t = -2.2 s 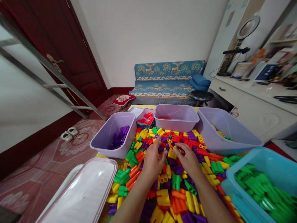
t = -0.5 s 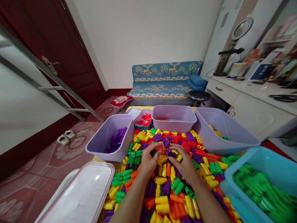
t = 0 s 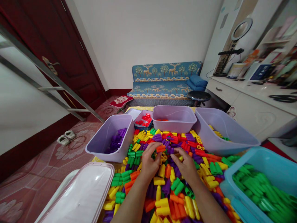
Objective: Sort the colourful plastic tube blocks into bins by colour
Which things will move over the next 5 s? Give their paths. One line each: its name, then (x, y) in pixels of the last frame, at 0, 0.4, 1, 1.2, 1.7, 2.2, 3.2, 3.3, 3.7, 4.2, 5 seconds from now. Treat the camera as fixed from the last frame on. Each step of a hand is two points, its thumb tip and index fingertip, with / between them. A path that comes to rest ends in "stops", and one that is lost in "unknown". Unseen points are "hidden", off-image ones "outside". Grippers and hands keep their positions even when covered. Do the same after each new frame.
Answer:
purple tube block: hidden (174, 148) (159, 145) (131, 133) hidden hidden hidden hidden hidden hidden hidden
yellow tube blocks: hidden hidden hidden hidden hidden (160, 146) (172, 151) (174, 150) (192, 134) (203, 130) hidden
left hand: (160, 152)/(163, 145) (164, 151)/(164, 146) (160, 148)/(158, 144) (131, 135)/(133, 133) (114, 132)/(120, 123) (160, 152)/(162, 141) (169, 152)/(171, 147) (170, 153)/(172, 148) (170, 155)/(172, 149) (169, 155)/(172, 149) (165, 151)/(165, 141)
right hand: (172, 154)/(171, 151) (175, 153)/(174, 150) (172, 157)/(170, 151) (173, 155)/(171, 151) (174, 155)/(171, 151) (174, 154)/(171, 151) (173, 155)/(174, 153) (175, 154)/(175, 151) (191, 139)/(193, 137) (198, 140)/(201, 135) (181, 143)/(179, 137)

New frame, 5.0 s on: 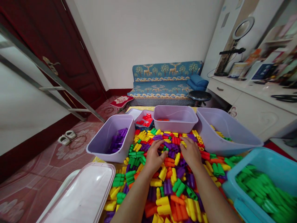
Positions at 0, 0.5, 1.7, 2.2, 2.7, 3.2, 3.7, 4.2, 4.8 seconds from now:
yellow tube blocks: hidden (185, 150) (178, 151) (180, 155) (222, 131) hidden hidden hidden hidden
purple tube block: hidden hidden hidden hidden hidden (170, 147) (166, 147) (131, 130) hidden
left hand: (166, 152)/(166, 141) (166, 151)/(166, 142) (165, 147)/(164, 136) (161, 145)/(164, 143) (162, 146)/(164, 144) (167, 148)/(167, 145) (165, 148)/(163, 145) (132, 132)/(131, 128) (147, 138)/(151, 135)
right hand: (182, 143)/(180, 138) (184, 151)/(184, 144) (180, 148)/(177, 146) (179, 149)/(178, 149) (197, 137)/(197, 132) (171, 149)/(173, 148) (173, 151)/(171, 145) (173, 151)/(171, 150) (173, 152)/(171, 151)

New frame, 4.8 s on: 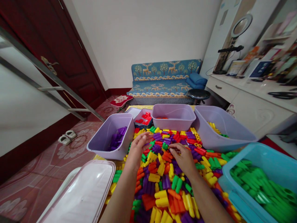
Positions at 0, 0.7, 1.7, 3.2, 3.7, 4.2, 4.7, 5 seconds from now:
orange tube block: hidden hidden (157, 143) (175, 127) (171, 118) stops
green tube block: hidden hidden hidden (172, 146) (171, 146) (179, 145) (178, 148) (264, 157)
left hand: (146, 135)/(149, 133) (165, 161)/(168, 144) (161, 144)/(161, 144) (158, 144)/(160, 143) (161, 149)/(162, 143) (163, 151)/(164, 144) (166, 152)/(167, 151) (165, 151)/(167, 149)
right hand: (171, 149)/(169, 148) (169, 163)/(166, 145) (169, 149)/(169, 142) (177, 132)/(176, 125) (173, 149)/(174, 141) (180, 146)/(181, 146) (179, 149)/(180, 147) (263, 161)/(247, 142)

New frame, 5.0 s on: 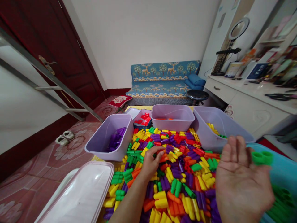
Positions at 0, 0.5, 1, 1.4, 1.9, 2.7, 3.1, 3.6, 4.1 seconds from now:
orange tube block: hidden hidden hidden (159, 153) (165, 149) (172, 114) (174, 118) stops
left hand: (164, 152)/(166, 150) (162, 151)/(165, 149) (158, 148)/(160, 145) (156, 147)/(158, 144) (163, 150)/(162, 147) (157, 147)/(160, 146) (156, 147)/(158, 143) (159, 149)/(157, 139) (161, 149)/(159, 140)
right hand: (261, 162)/(245, 143) (189, 152)/(200, 145) (168, 149)/(168, 140) (159, 157)/(158, 151) (167, 150)/(165, 148) (179, 130)/(182, 123) (164, 143)/(158, 133) (166, 147)/(161, 145) (165, 152)/(160, 137)

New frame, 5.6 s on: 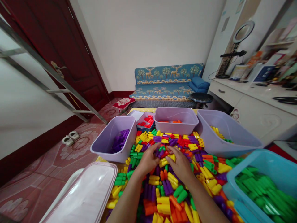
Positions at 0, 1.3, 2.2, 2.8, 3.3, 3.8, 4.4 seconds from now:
purple tube block: hidden hidden hidden (174, 151) (174, 153) (145, 135) hidden
left hand: (158, 158)/(162, 143) (168, 158)/(168, 152) (168, 174)/(172, 152) (170, 155)/(166, 142) (171, 155)/(173, 152) (145, 139)/(148, 138) (155, 143)/(153, 135)
right hand: (168, 156)/(166, 147) (281, 180)/(256, 148) (174, 170)/(171, 149) (173, 153)/(175, 142) (171, 156)/(173, 151) (173, 156)/(172, 153) (173, 155)/(173, 152)

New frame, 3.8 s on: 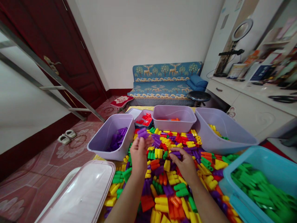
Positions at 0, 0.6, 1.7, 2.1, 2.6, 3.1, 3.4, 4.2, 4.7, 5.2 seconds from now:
purple tube block: hidden hidden (162, 148) (123, 129) hidden hidden hidden hidden hidden hidden
green tube block: hidden hidden hidden hidden hidden (145, 155) (150, 155) (167, 148) (169, 153) (235, 149)
left hand: (143, 137)/(146, 135) (153, 141)/(151, 133) (163, 146)/(162, 144) (126, 135)/(124, 128) (146, 149)/(142, 139) (149, 159)/(143, 147) (155, 159)/(151, 144) (165, 147)/(165, 140) (165, 148)/(165, 140) (166, 151)/(167, 146)
right hand: (171, 153)/(171, 150) (171, 152)/(171, 150) (173, 152)/(173, 144) (172, 152)/(173, 145) (172, 152)/(173, 146) (172, 152)/(172, 145) (172, 152)/(172, 145) (173, 152)/(174, 144) (172, 155)/(170, 152) (236, 153)/(230, 146)

